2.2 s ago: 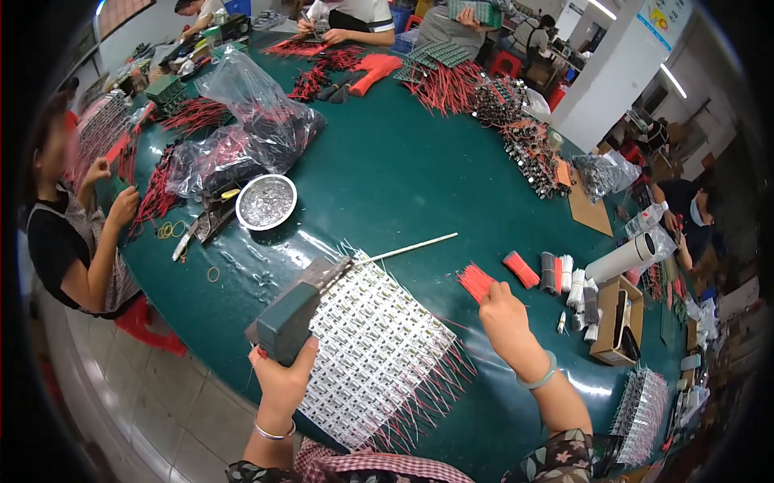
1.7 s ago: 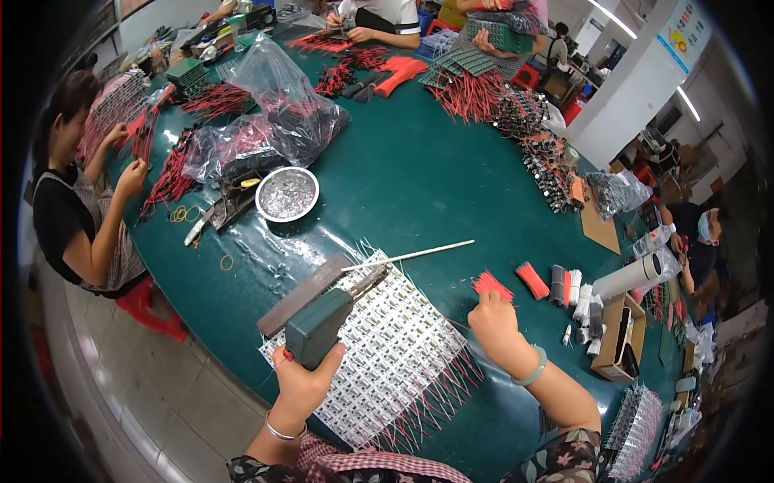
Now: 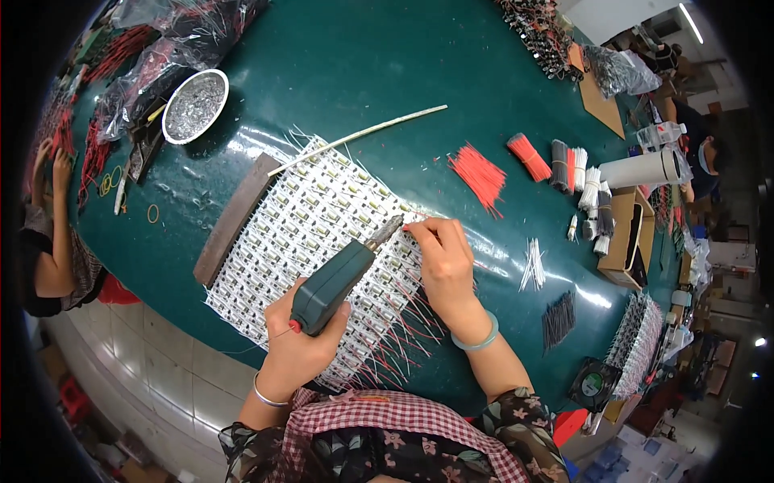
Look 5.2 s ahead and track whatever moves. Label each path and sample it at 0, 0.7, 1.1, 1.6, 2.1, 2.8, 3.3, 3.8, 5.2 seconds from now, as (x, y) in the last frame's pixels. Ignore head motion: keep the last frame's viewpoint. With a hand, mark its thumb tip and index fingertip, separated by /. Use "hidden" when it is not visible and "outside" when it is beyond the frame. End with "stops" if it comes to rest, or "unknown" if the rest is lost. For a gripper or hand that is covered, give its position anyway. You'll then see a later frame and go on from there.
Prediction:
dark green soldering gun: (339, 280) (343, 282) (338, 283) (341, 283) (336, 284) (328, 282) (136, 216) (237, 272) (318, 305)
small bunch of thin red wires: (414, 227) (412, 226) (411, 226) (412, 226) (412, 227) (413, 225) (410, 230) (418, 230) (401, 242)
left hand: (344, 307)/(336, 295) (346, 308)/(333, 304) (343, 308)/(334, 301) (344, 309)/(333, 303) (341, 310)/(334, 296) (341, 307)/(333, 295) (171, 224)/(155, 221) (271, 299)/(250, 272) (330, 327)/(324, 312)
right hand: (423, 245)/(416, 225) (425, 246)/(412, 227) (424, 245)/(412, 228) (422, 243)/(415, 225) (426, 245)/(412, 230) (424, 243)/(415, 224) (424, 249)/(409, 233) (433, 244)/(422, 230) (415, 259)/(403, 242)

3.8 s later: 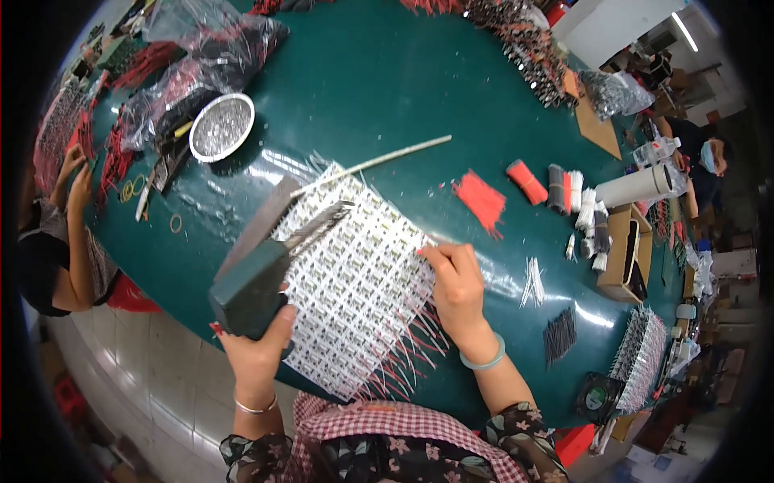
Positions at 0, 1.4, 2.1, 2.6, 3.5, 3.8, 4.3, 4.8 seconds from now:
dark green soldering gun: (259, 283) (332, 317) (330, 324) (332, 327) (326, 331) (320, 334) (323, 341) (320, 342)
small bunch of thin red wires: (424, 251) (409, 263) (404, 272) (402, 272) (401, 272) (399, 278) (394, 282) (393, 284)
left hand: (290, 308)/(271, 283) (343, 338)/(338, 323) (339, 344)/(333, 330) (338, 347)/(331, 341) (336, 351)/(330, 338) (332, 355)/(325, 340) (330, 361)/(324, 351) (329, 362)/(322, 352)
right hand: (438, 264)/(428, 251) (422, 279)/(411, 263) (418, 287)/(406, 272) (417, 286)/(404, 271) (415, 286)/(402, 272) (416, 294)/(403, 276) (411, 298)/(395, 283) (410, 298)/(394, 283)

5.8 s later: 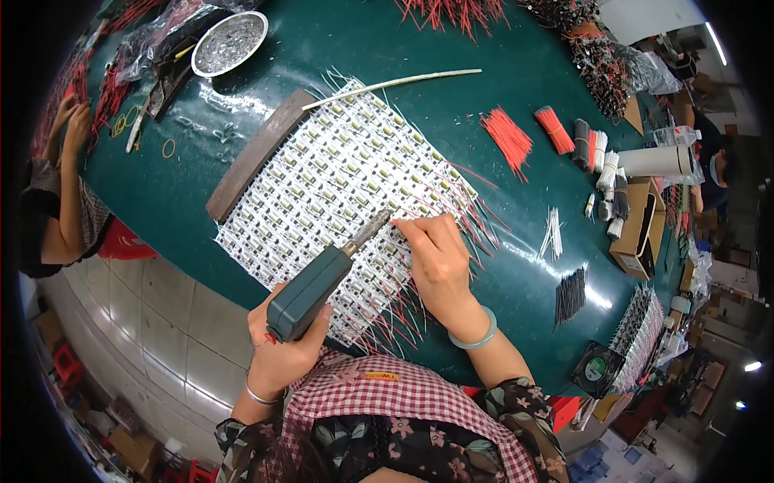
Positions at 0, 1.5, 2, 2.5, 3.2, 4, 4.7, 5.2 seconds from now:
dark green soldering gun: (316, 286) (310, 289) (299, 282) (291, 286) (318, 282) (250, 261) (223, 203) (247, 252)
small bunch of thin red wires: (402, 222) (401, 225) (498, 236) (475, 196) (405, 216) hidden hidden hidden
left hand: (324, 309)/(318, 293) (322, 312)/(315, 296) (318, 309)/(307, 297) (312, 312)/(299, 301) (326, 308)/(320, 300) (275, 289)/(255, 272) (248, 228)/(238, 219) (280, 283)/(264, 256)
right hand: (417, 241)/(402, 222) (419, 244)/(403, 225) (510, 247)/(506, 235) (489, 209)/(481, 199) (401, 222)/(409, 222) (406, 213)/(413, 214) (470, 191)/(460, 179) (493, 178)/(488, 173)

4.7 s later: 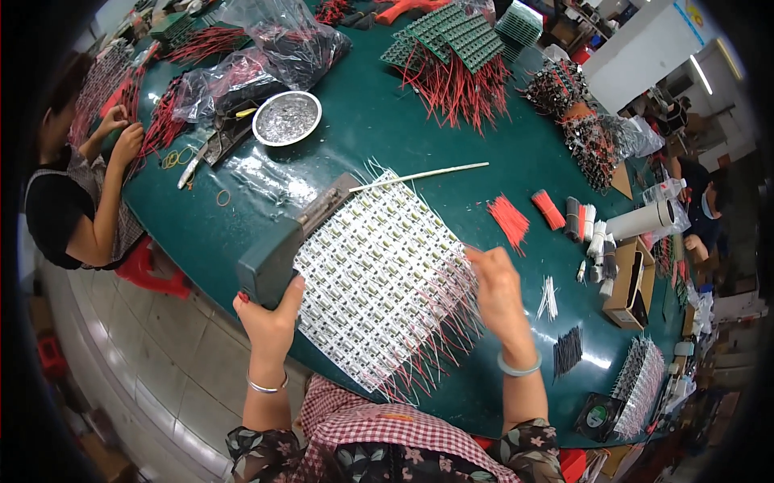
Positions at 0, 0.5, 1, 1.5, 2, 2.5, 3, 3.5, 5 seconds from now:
dark green soldering gun: (276, 256) (293, 300) (306, 329) (330, 349) (341, 351) (326, 354) (324, 361) stops
small bunch of thin red wires: hidden (479, 247) (419, 299) (411, 304) (411, 302) (412, 302) (404, 312) stops
left hand: (296, 281)/(287, 272) (320, 329)/(307, 306) (327, 356)/(319, 331) (339, 370)/(333, 355) (344, 369)/(337, 362) (334, 374)/(330, 360) (331, 379)/(326, 365) (335, 378)/(327, 369) (332, 379)/(325, 372)
right hand: (477, 264)/(469, 255) (496, 254)/(492, 250) (426, 305)/(421, 297) (421, 315)/(412, 301) (424, 316)/(414, 301) (424, 317)/(414, 301) (414, 324)/(405, 310) stops

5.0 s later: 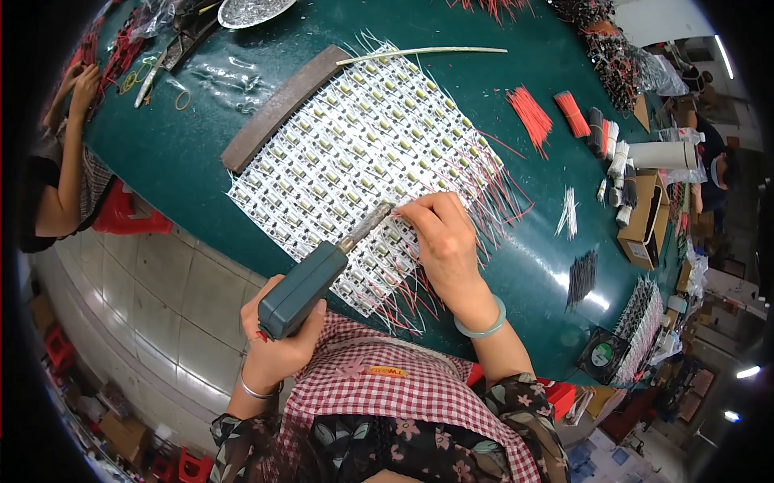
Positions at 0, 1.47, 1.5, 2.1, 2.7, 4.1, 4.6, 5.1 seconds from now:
dark green soldering gun: (310, 283) (305, 296) (305, 296) (292, 304) (291, 309) (294, 308) (281, 311) (276, 319)
small bunch of thin red wires: (403, 209) (396, 224) (397, 224) (394, 223) (386, 236) (384, 235) (385, 234) (377, 248)
left hand: (320, 304)/(311, 296) (313, 314)/(304, 307) (313, 314)/(304, 307) (304, 324)/(298, 308) (300, 329)/(294, 313) (302, 326)/(296, 313) (296, 329)/(285, 315) (292, 336)/(283, 321)
right hand: (422, 224)/(407, 210) (410, 240)/(397, 225) (411, 240)/(397, 225) (410, 241)/(396, 226) (396, 247)/(386, 236) (400, 249)/(389, 235) (401, 251)/(388, 235) (388, 260)/(378, 249)

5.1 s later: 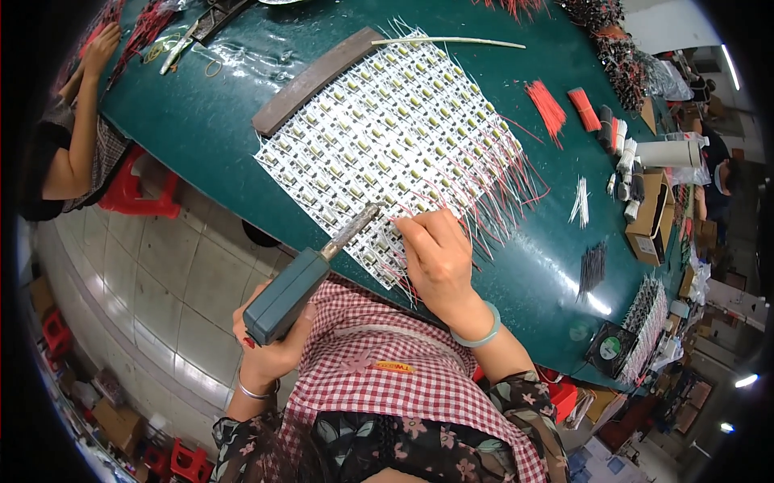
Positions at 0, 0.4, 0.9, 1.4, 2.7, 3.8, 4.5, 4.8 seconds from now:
dark green soldering gun: (293, 290) (301, 293) (291, 297) (287, 302) (268, 306) (271, 305) (262, 288) (264, 287)
small bunch of thin red wires: (402, 221) (396, 222) (396, 220) (391, 229) (378, 230) (388, 229) (523, 202) (525, 208)
left hand: (308, 309)/(300, 293) (311, 312)/(303, 298) (306, 315)/(298, 302) (302, 320)/(292, 304) (285, 326)/(276, 312) (294, 323)/(284, 311) (283, 308)/(272, 288) (289, 311)/(278, 296)
right hand: (411, 235)/(403, 221) (409, 237)/(399, 224) (411, 236)/(399, 221) (402, 241)/(393, 231) (389, 240)/(382, 234) (396, 245)/(390, 234) (530, 207)/(533, 203) (532, 212)/(536, 210)

